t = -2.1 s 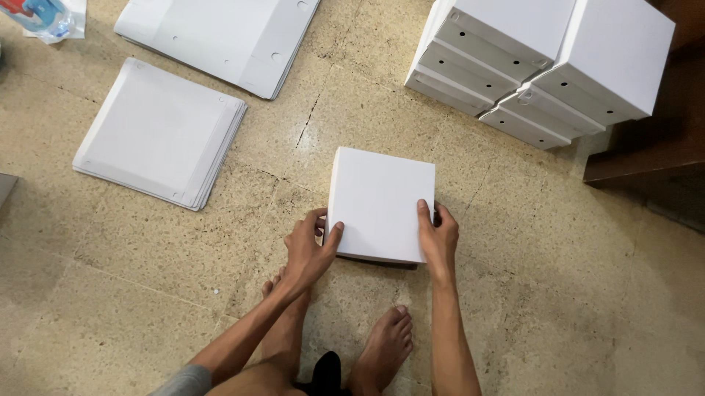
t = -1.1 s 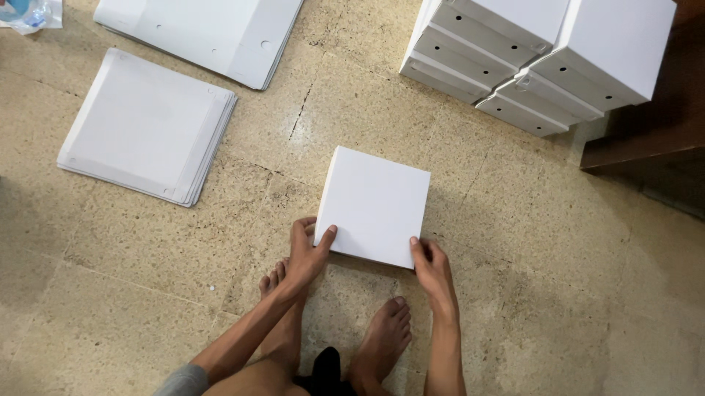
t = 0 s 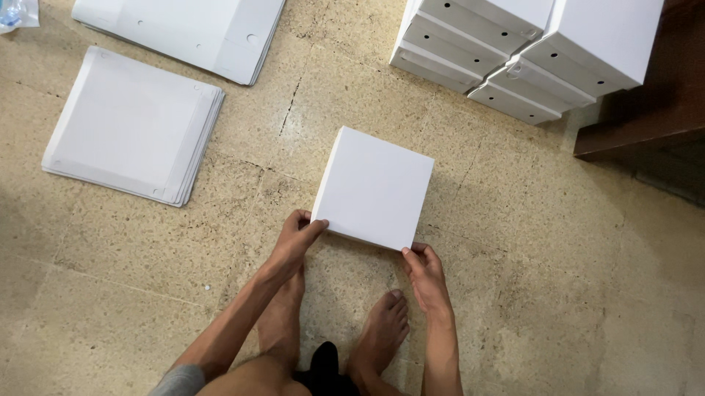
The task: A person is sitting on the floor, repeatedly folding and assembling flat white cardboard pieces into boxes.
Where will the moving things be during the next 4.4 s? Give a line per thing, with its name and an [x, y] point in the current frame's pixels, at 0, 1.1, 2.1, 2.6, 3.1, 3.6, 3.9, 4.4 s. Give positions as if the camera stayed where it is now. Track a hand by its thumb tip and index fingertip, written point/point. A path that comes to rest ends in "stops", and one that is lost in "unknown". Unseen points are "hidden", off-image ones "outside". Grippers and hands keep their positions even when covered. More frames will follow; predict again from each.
white cardboard box with lid: [372, 189] [389, 178] [384, 219] [384, 234] [389, 236] [391, 223] [403, 197] outside
left hand: [330, 222]/[319, 219] [331, 192]/[333, 187] [334, 171]/[343, 164] [360, 177]/[357, 168] [345, 225]/[337, 211] [345, 234]/[336, 205] [366, 206]/[352, 176] outside
right hand: [402, 247]/[404, 245] [427, 172]/[444, 155] [403, 230]/[423, 230] [436, 217]/[437, 216] [429, 234]/[427, 234] [437, 242]/[432, 232] [458, 228]/[436, 217] [434, 225]/[434, 218]

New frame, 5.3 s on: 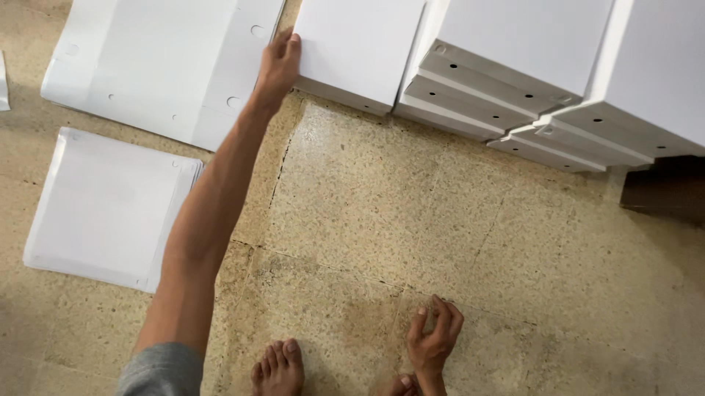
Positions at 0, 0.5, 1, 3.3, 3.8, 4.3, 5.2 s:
white cardboard box with lid: [355, 46] [370, 56] stops
foldable white and grey cardboard box blank: [161, 61] [161, 61] [179, 69] hidden hidden [129, 74] [383, 283]
left hand: [296, 40]/[293, 30] [270, 33]/[262, 19] [284, 62]/[256, 31] unknown
right hand: [425, 309]/[435, 298] [429, 307]/[440, 298] [430, 306]/[441, 299] [430, 303]/[442, 296] [434, 303]/[443, 296] [438, 319]/[458, 299] [465, 309]/[471, 299]

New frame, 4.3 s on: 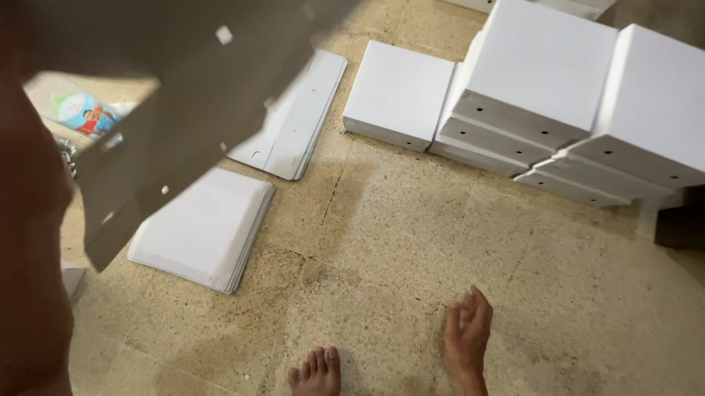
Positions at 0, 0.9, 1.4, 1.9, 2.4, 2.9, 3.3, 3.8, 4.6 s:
foldable white and grey cardboard box blank: [198, 82] [406, 285] [396, 278] [382, 270] [387, 281] [377, 280] [377, 281] stops
left hand: [47, 107]/[26, 95] [365, 188]/[368, 177] [421, 206]/[429, 189] [463, 211]/[472, 213] [474, 252]/[473, 248] [450, 254]/[443, 254] [450, 257]/[444, 257] [456, 264]/[452, 261] [455, 266]/[449, 250]
right hand: [454, 304]/[473, 287] [480, 294]/[485, 287] [477, 277]/[465, 275] [472, 281]/[460, 290] [469, 272]/[462, 269] [460, 263]/[454, 267] [456, 261]/[454, 269] [452, 259]/[452, 268] [469, 281]/[460, 266]

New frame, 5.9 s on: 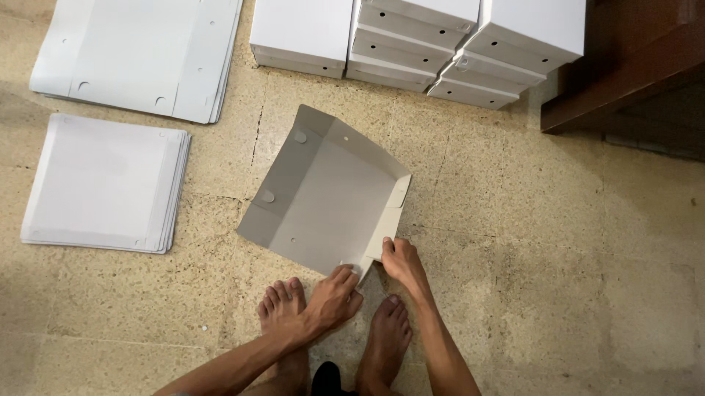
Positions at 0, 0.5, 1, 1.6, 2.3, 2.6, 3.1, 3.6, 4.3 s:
foldable white and grey cardboard box blank: [328, 198] [326, 193] [327, 185] [326, 187] [326, 187] [326, 187] [323, 187] [325, 184] [350, 197]
left hand: [322, 309]/[293, 281] [360, 250]/[358, 256] [370, 235]/[370, 237] [371, 236]/[366, 245] [369, 237]/[365, 244] [372, 236]/[367, 242] [372, 237]/[369, 244] [359, 256]/[357, 259] [317, 258]/[284, 216]
right hand: [388, 237]/[386, 255] [375, 244]/[372, 257] [372, 241]/[371, 253] [374, 240]/[373, 249] [368, 236]/[368, 247] [373, 237]/[367, 238] [382, 241]/[374, 238] [394, 241]/[367, 242] [376, 262]/[410, 223]

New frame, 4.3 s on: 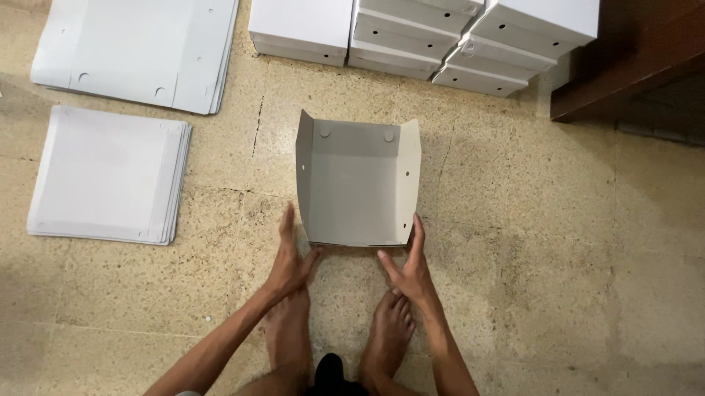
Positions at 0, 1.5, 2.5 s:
foldable white and grey cardboard box blank: [355, 187] [355, 182] [339, 180]
left hand: [322, 248]/[288, 206] [319, 241]/[312, 207] [261, 228]/[250, 208]
right hand: [381, 253]/[416, 214] [379, 240]/[395, 213] [328, 288]/[327, 262]

